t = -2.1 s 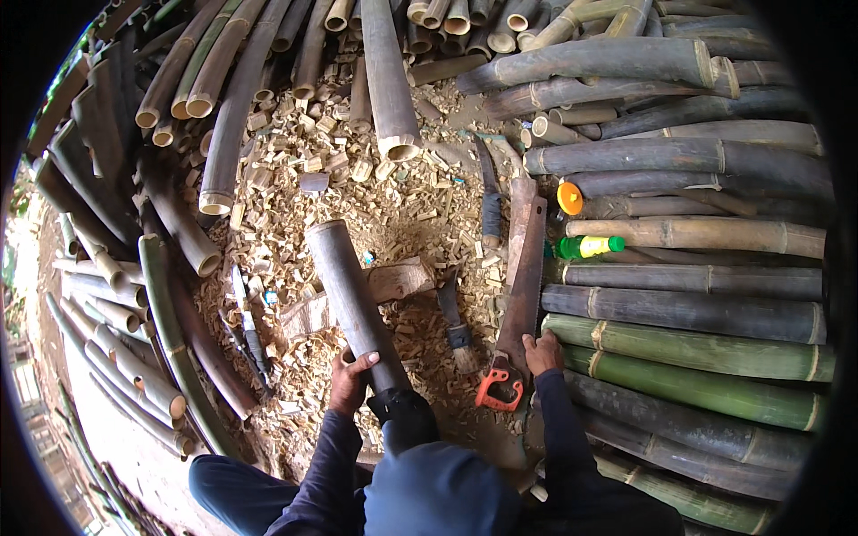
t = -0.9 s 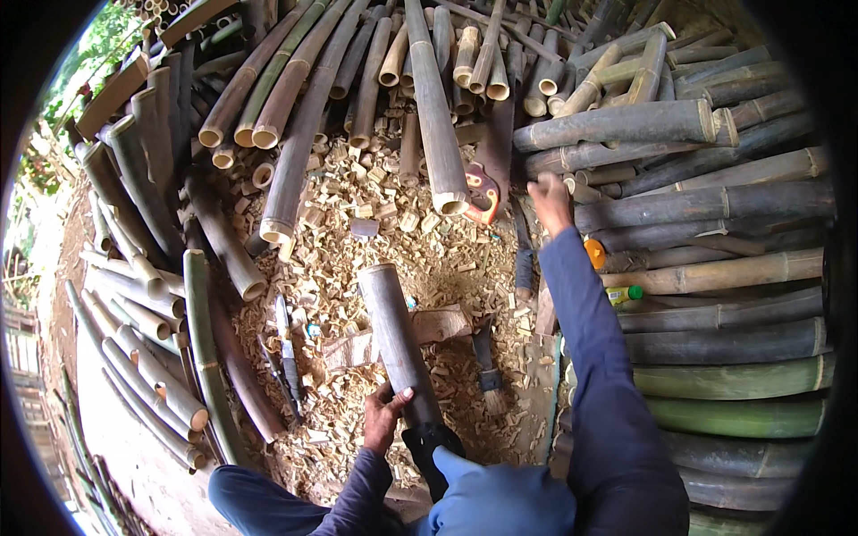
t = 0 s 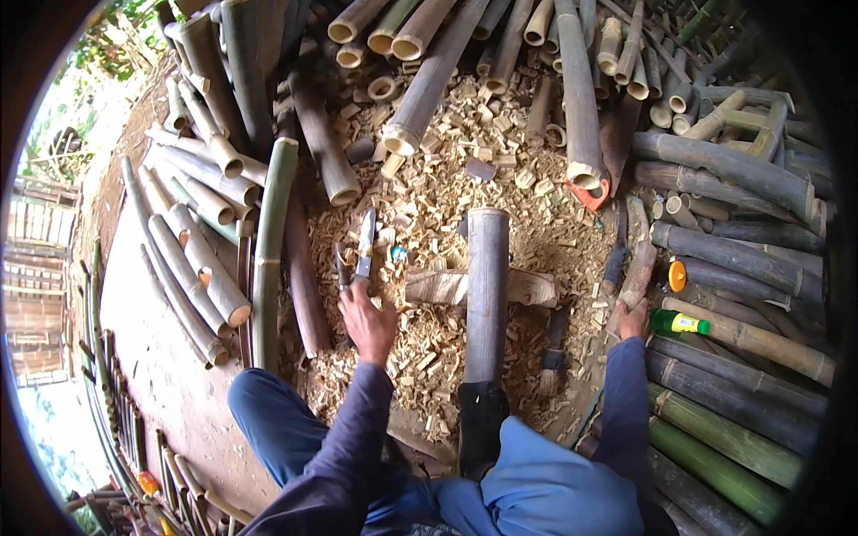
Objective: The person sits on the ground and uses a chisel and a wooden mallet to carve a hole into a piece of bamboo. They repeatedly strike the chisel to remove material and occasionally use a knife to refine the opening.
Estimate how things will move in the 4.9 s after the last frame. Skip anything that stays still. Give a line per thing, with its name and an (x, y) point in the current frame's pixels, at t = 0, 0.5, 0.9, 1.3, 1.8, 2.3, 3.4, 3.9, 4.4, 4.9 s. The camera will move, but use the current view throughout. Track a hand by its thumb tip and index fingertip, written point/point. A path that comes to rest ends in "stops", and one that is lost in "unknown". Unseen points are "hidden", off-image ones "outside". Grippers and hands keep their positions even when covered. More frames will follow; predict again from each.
wooden club mallet: (635, 284) (598, 336) (575, 376) (578, 382) (578, 339) (572, 322) (576, 341) (575, 320) (571, 311) (506, 256)
long knife with black handle: (365, 255) (369, 264) (348, 246) (460, 268) (467, 277) (467, 276) (465, 276) (462, 278) (466, 273) (464, 281)
left hand: (391, 298)/(367, 284) (382, 295)/(369, 290) (378, 277)/(374, 274) (437, 283)/(423, 274) (440, 283)/(421, 279) (442, 283)/(422, 278) (441, 281)/(420, 278) (439, 284)/(420, 278) (438, 281)/(419, 275) (439, 290)/(413, 281)
right hand: (617, 302)/(643, 297) (601, 355)/(588, 350) (566, 392)/(577, 383) (572, 395)/(574, 392) (579, 375)/(582, 355) (574, 363)/(585, 331) (569, 376)/(576, 361) (572, 366)/(582, 339) (573, 361)/(583, 326) (542, 297)/(552, 257)

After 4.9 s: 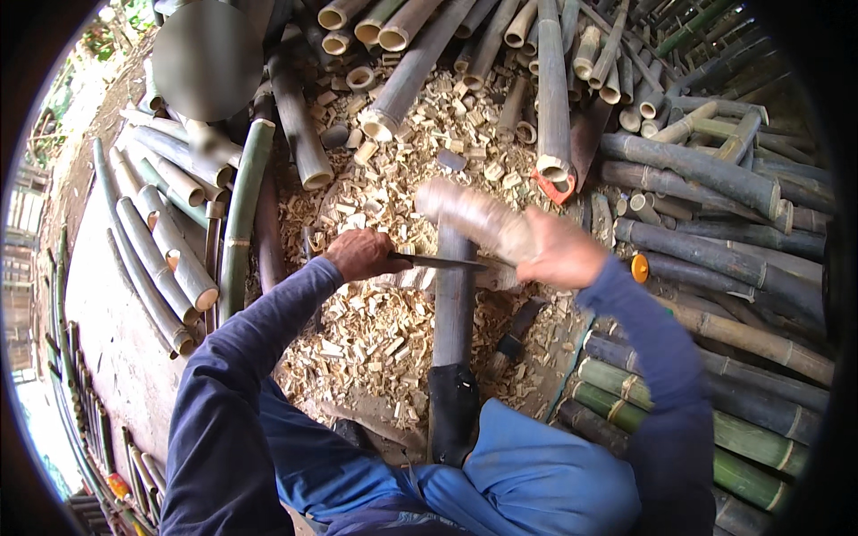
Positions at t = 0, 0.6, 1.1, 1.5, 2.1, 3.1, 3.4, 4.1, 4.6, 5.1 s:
wooden club mallet: (485, 225) (554, 95) (559, 116) (484, 191) (533, 210) (537, 382) (549, 379) (557, 357) (573, 348) (549, 320)
long knife with black handle: (429, 261) (419, 257) (422, 269) (422, 272) (419, 265) (409, 264) (417, 265) (422, 261) (435, 244) (425, 301)
left hand: (408, 266)/(380, 257) (397, 266)/(362, 258) (403, 277)/(369, 269) (407, 276)/(371, 273) (400, 276)/(362, 274) (386, 277)/(369, 271) (390, 280)/(370, 277) (394, 274)/(377, 261) (404, 241)/(402, 225) (389, 310)/(380, 296)
right hand: (519, 271)/(528, 233) (579, 189)/(582, 125) (583, 213)/(596, 141) (528, 267)/(533, 214) (546, 315)/(560, 242) (543, 414)/(563, 389) (560, 413)/(576, 379) (579, 389)/(583, 351) (584, 379)/(589, 349) (540, 355)/(544, 340)

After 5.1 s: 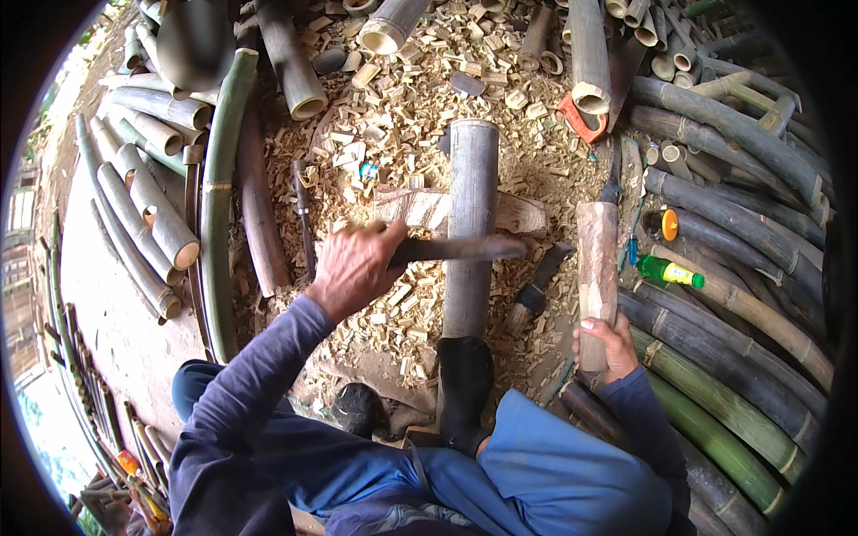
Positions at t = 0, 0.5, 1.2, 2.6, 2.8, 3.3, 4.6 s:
wooden club mallet: (597, 281) (589, 290) (583, 287) (511, 287) (514, 281) (516, 394) (478, 362)
long knife with black handle: (449, 249) (440, 267) (437, 263) (445, 260) (451, 252) stops
left hand: (402, 260)/(390, 241) (396, 278)/(383, 263) (393, 267)/(380, 258) (388, 259)/(385, 256) (393, 255)/(393, 251) (394, 254)/(390, 252) (400, 255)/(400, 236)
right hand: (586, 324)/(587, 304) (579, 329)/(582, 310) (577, 328)/(580, 299) (565, 288)/(553, 272) (578, 264)/(563, 241) (539, 305)/(534, 304) (549, 355)/(533, 313)

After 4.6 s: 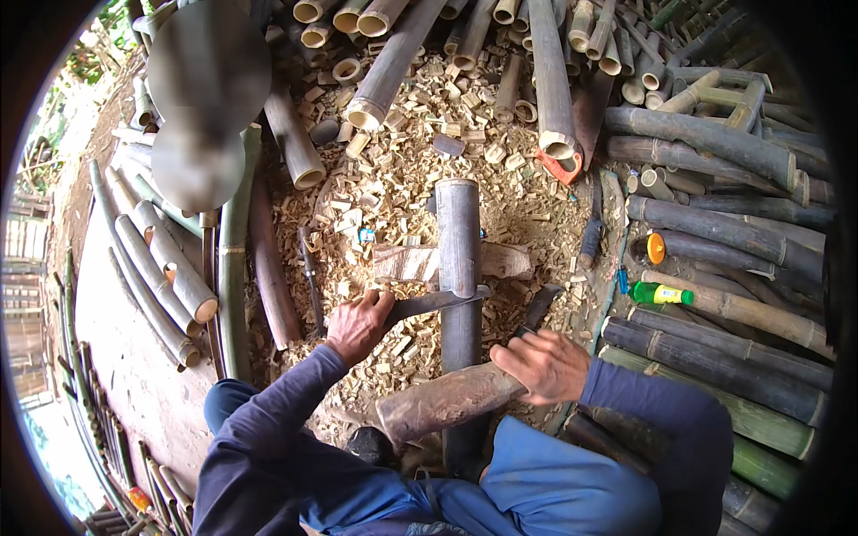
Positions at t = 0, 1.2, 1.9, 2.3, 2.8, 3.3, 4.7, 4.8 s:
wooden club mallet: (456, 398) (476, 250) (527, 136) (563, 50) (544, 138) (562, 207) (477, 337) (456, 329)
long knife with black handle: (426, 303) (413, 260) (426, 257) (419, 260) (424, 263) (422, 263) (424, 303) (417, 306)
left hand: (387, 312)/(386, 296) (397, 266)/(368, 262) (405, 268)/(373, 257) (400, 273)/(365, 262) (406, 276)/(372, 274) (390, 277)/(376, 274) (377, 304)/(375, 301) (370, 305)/(368, 302)
right hand: (521, 388)/(498, 352) (511, 299)/(520, 255) (507, 233)/(531, 183) (538, 149)/(563, 104) (504, 235)/(543, 178) (570, 267)/(553, 244) (519, 305)/(503, 286) (515, 316)/(501, 297)

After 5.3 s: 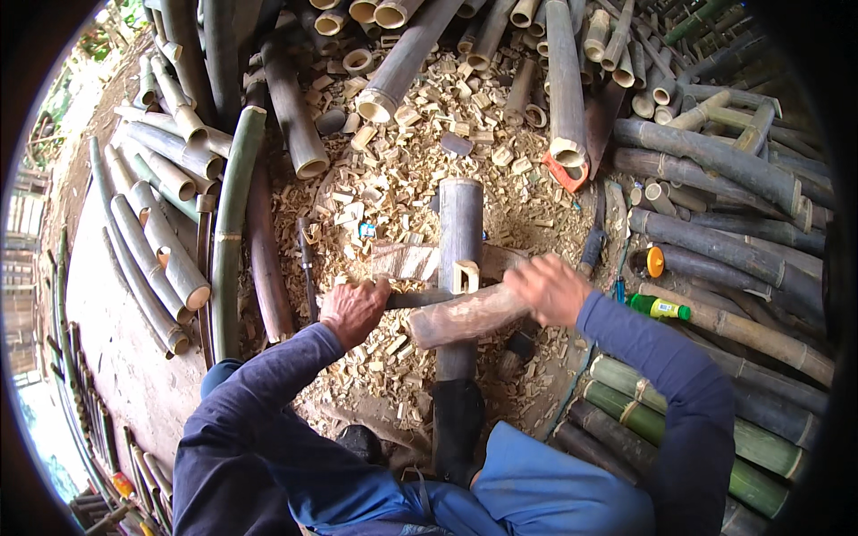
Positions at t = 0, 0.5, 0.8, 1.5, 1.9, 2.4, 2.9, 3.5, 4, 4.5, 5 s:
wooden club mallet: (472, 314) (468, 410) (476, 402) (534, 233) (482, 238) (444, 252) (438, 253) (489, 246) (444, 370) (429, 298) (548, 254)
long knife with black handle: (418, 297) (419, 292) (419, 285) (408, 263) (396, 260) (400, 262) (397, 273) (399, 303) (399, 295) (357, 289) (428, 266)
left hand: (372, 303)/(373, 291) (371, 293)/(371, 285) (370, 290)/(370, 277) (380, 269)/(352, 267) (369, 268)/(343, 267) (374, 271)/(349, 264) (373, 282)/(347, 281) (351, 309)/(346, 301) (347, 297)/(346, 295) (352, 292)/(347, 291) (408, 277)/(381, 275)
right hand: (530, 300)/(518, 277) (503, 332)/(489, 328) (498, 321)/(487, 316) (540, 301)/(546, 250) (492, 306)/(512, 248) (466, 292)/(479, 251) (460, 297)/(471, 258) (500, 306)/(518, 252) (485, 315)/(463, 300) (484, 294)/(474, 268) (545, 307)/(566, 262)

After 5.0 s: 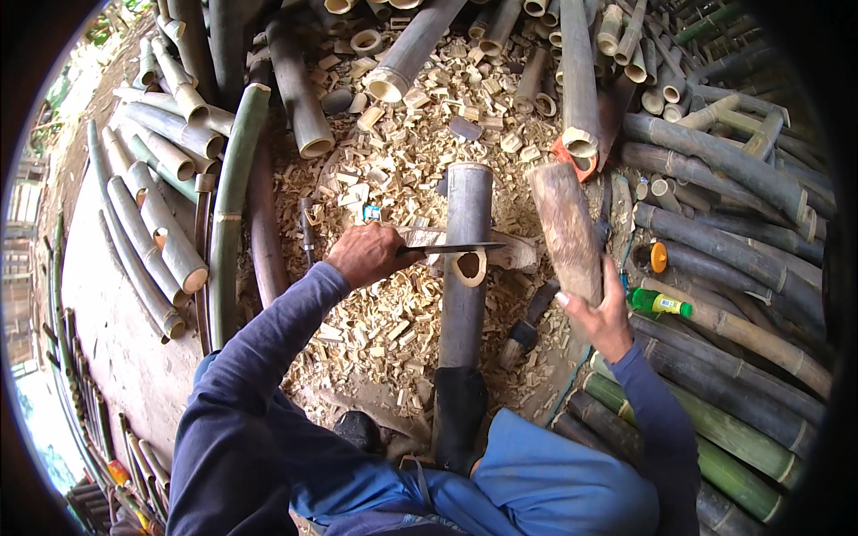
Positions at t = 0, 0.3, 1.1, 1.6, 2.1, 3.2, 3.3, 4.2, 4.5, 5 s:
wooden club mallet: (568, 241) (558, 250) (607, 257) (556, 277) (541, 323) (559, 361) hidden hidden hidden hidden
long knife with black handle: (442, 248) (442, 248) (449, 245) (438, 261) (447, 279) (352, 206) (354, 218) (303, 277) stops
left hand: (422, 258)/(393, 255) (422, 260)/(394, 256) (427, 254)/(395, 255) (411, 274)/(394, 262) (399, 281)/(399, 272) (350, 244)/(336, 234) (349, 255)/(333, 242) (327, 471)/(331, 457) (320, 534)/(320, 522) outside
right hand: (564, 295)/(585, 250) (557, 307)/(584, 255) (577, 310)/(608, 271) (564, 325)/(581, 285) (582, 326)/(583, 279) (538, 393)/(566, 378) unknown

